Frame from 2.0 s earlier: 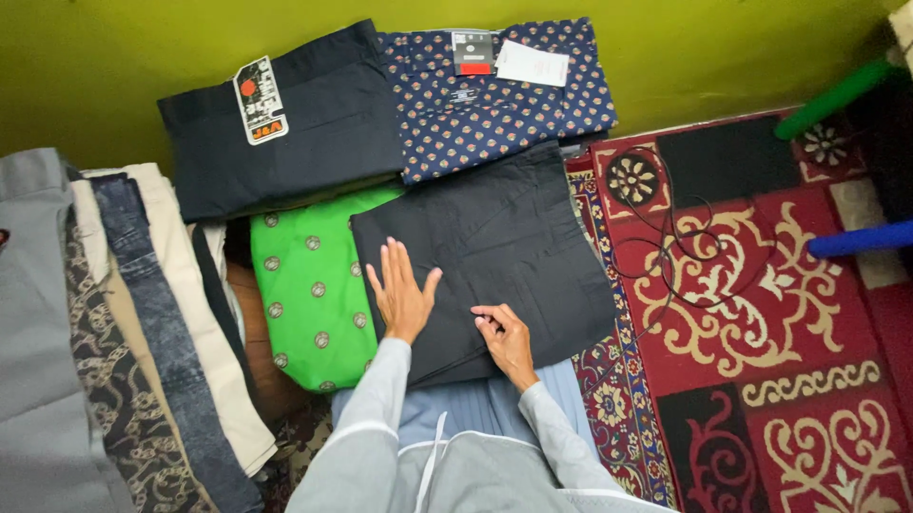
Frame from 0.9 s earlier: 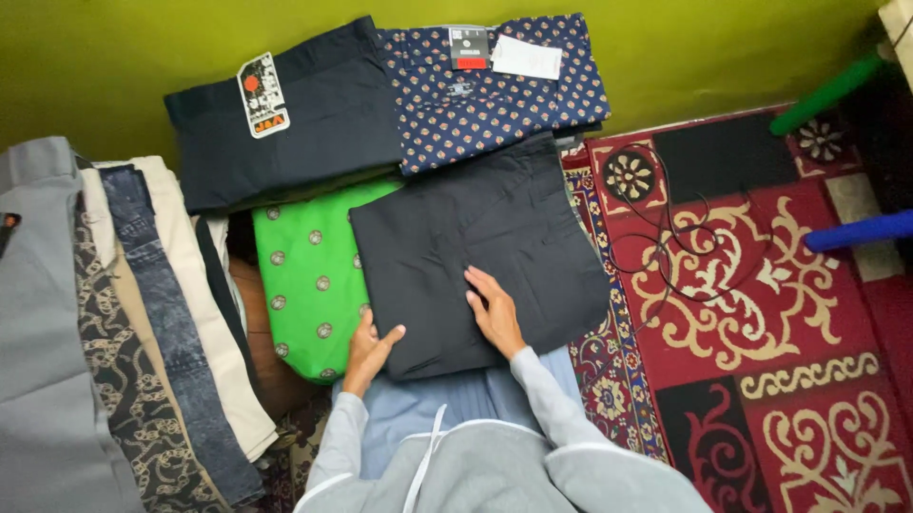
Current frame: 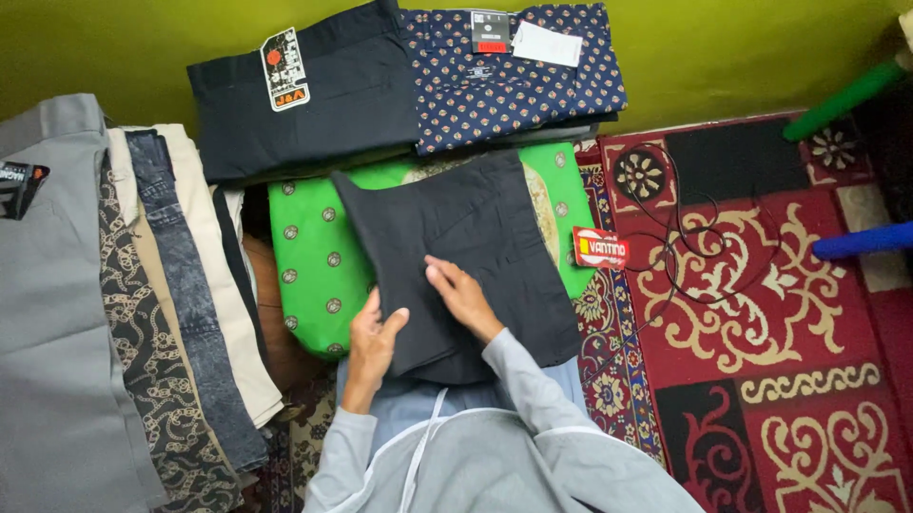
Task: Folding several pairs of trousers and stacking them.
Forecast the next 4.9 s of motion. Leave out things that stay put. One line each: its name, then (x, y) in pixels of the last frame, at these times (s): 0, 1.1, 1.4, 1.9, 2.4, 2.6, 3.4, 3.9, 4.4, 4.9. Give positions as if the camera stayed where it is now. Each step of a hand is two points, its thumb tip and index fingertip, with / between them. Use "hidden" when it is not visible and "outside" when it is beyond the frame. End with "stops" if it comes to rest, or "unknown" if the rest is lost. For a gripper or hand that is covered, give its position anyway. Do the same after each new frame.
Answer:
black trousers with red Vantino tags: (464, 268) (497, 261) (495, 264) (505, 253) (445, 249) (445, 256) (444, 267) stops
left hand: (405, 313)/(388, 279) (497, 223)/(471, 186) (500, 230)/(483, 194) (530, 324)/(554, 287) (382, 205)/(371, 209) (322, 232)/(350, 241) (411, 280)/(388, 249) (478, 272)/(459, 241) stops
right hand: (430, 275)/(425, 262) (536, 266)/(549, 253) (542, 297)/(564, 302) (554, 294)/(551, 286) (615, 247)/(576, 226) (543, 240)/(552, 234) (535, 228)/(549, 220) (536, 219)/(543, 226) (534, 227)/(543, 229) (553, 289)/(558, 296)

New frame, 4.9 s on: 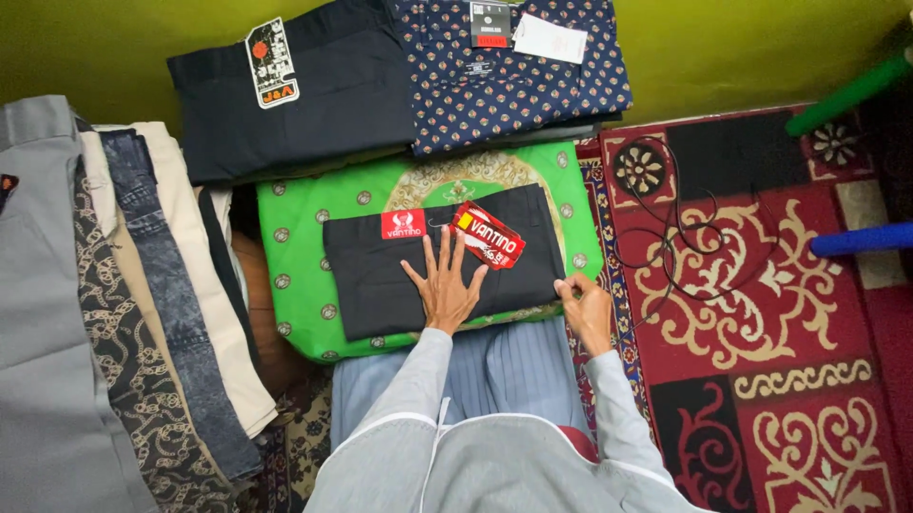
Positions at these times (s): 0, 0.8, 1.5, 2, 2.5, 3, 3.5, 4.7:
left hand: (484, 267)/(462, 232) (361, 298)/(321, 293) (330, 249)/(323, 252) (342, 290)/(330, 289) (378, 277)/(357, 250) (412, 268)/(391, 240) (461, 242)/(437, 207) (469, 272)/(462, 243)
right hand: (559, 285)/(563, 292) (469, 245)/(473, 214) (468, 245)/(473, 212) (468, 245)/(474, 212) (471, 246)/(477, 214) (469, 247)/(475, 213) (470, 248)/(475, 215) (505, 306)/(514, 271)

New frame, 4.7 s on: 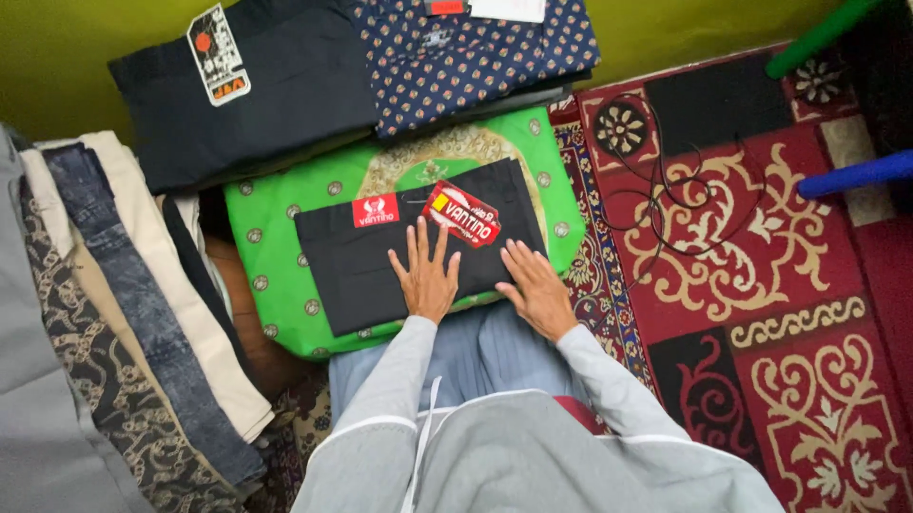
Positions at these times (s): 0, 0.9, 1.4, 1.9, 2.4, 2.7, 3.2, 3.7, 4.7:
left hand: (457, 255)/(446, 226) (468, 260)/(444, 225) (468, 257)/(439, 223) (468, 256)/(441, 223) (458, 256)/(421, 223) (382, 243)/(351, 217) (437, 213)/(434, 193) (392, 292)/(369, 264) (340, 316)/(331, 308)
right hand: (495, 287)/(502, 250) (494, 226)/(496, 206) (473, 220)/(475, 205) (467, 202)/(477, 174) (458, 215)/(471, 180) (461, 216)/(473, 181) (463, 215)/(476, 181) (463, 214)/(476, 180) (543, 257)/(554, 255)

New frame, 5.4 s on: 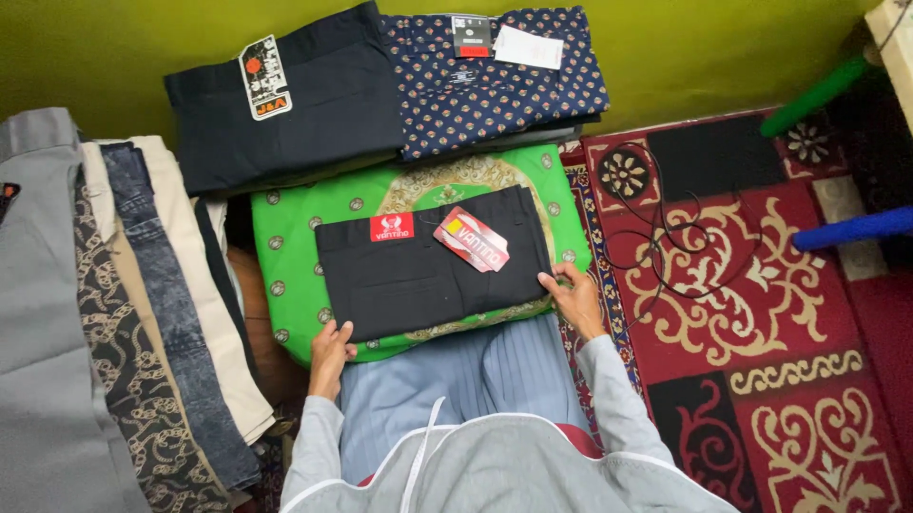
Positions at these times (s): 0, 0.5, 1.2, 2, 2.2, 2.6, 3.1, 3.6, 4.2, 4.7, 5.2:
black trousers with red Vantino tags: (434, 265) (435, 263) (438, 264) (435, 257) (438, 259) (436, 254) (413, 251) (489, 90) (491, 71) (483, 62) (483, 62)
left hand: (347, 326)/(336, 323) (342, 317)/(343, 325) (388, 254)/(348, 230) (353, 299)/(344, 305) (354, 303)/(340, 302) (351, 300)/(344, 295) (314, 310)/(313, 304) (377, 145)/(369, 126) (408, 123)/(386, 104) (440, 55)/(416, 23) (433, 63)/(414, 31)
right hand: (542, 280)/(549, 275) (543, 277)/(556, 281) (499, 246)/(514, 216) (520, 251)/(544, 244) (516, 256)/(528, 255) (521, 262)/(520, 252) (504, 253)/(500, 242) (603, 94)/(614, 77) (601, 79)/(617, 57) (499, 66)/(510, 39) (490, 69)/(505, 43)

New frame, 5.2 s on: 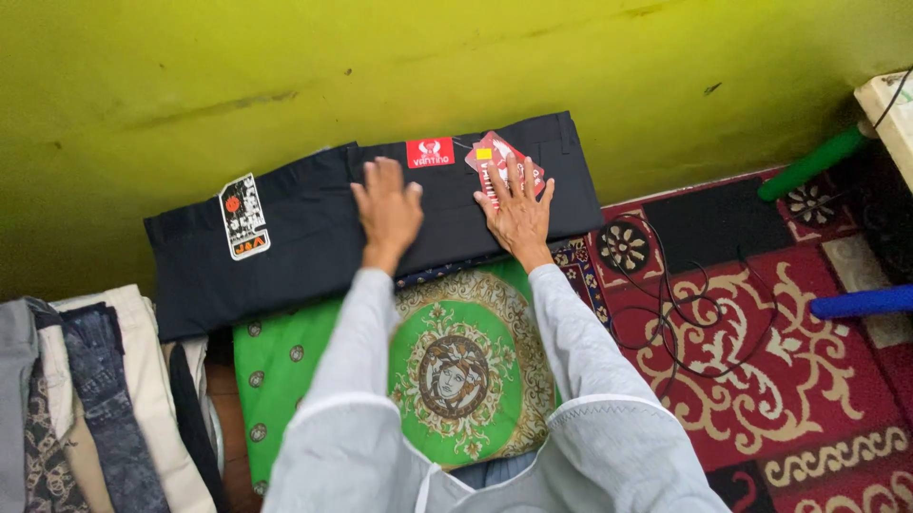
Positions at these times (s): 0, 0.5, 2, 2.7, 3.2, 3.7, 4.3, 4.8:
gray shorts with black tag: (14, 406) (14, 406) (14, 406) (14, 406) (14, 406) outside outside (299, 439)
left hand: (418, 188)/(395, 159) (478, 211)/(465, 185) (447, 246)/(422, 211) outside outside outside outside outside
right hand: (476, 194)/(489, 164) (500, 194)/(496, 169) (521, 245)/(492, 223) (400, 308)/(374, 289) (8, 367)/(25, 309) outside outside (587, 323)/(597, 285)

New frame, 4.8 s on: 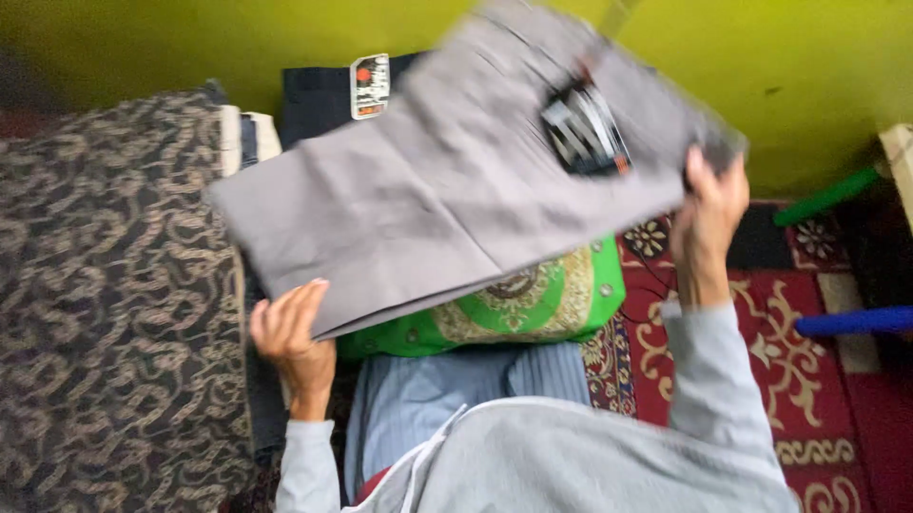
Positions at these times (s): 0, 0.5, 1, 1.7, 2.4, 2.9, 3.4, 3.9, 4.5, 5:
gray shorts with black tag: (464, 192) (489, 262) (467, 289) (486, 294) (479, 298) (475, 299) (482, 286) (486, 293) (474, 289) (469, 291)
left hand: (318, 311)/(326, 282) (353, 324)/(381, 297) (367, 350)/(378, 362) (361, 241)/(359, 227) (345, 236)/(340, 228) (350, 235)/(344, 231) (463, 247)/(468, 232) (484, 293)/(495, 276) (450, 274)/(447, 249) (380, 270)/(364, 242)
right hand: (692, 156)/(704, 134) (650, 313)/(652, 298) (581, 283)/(577, 268) (520, 275)/(529, 258) (518, 274)/(528, 259) (518, 273)/(528, 258) (532, 261)/(532, 258) (552, 273)/(557, 269) (604, 264)/(599, 229) (591, 265)/(588, 267)

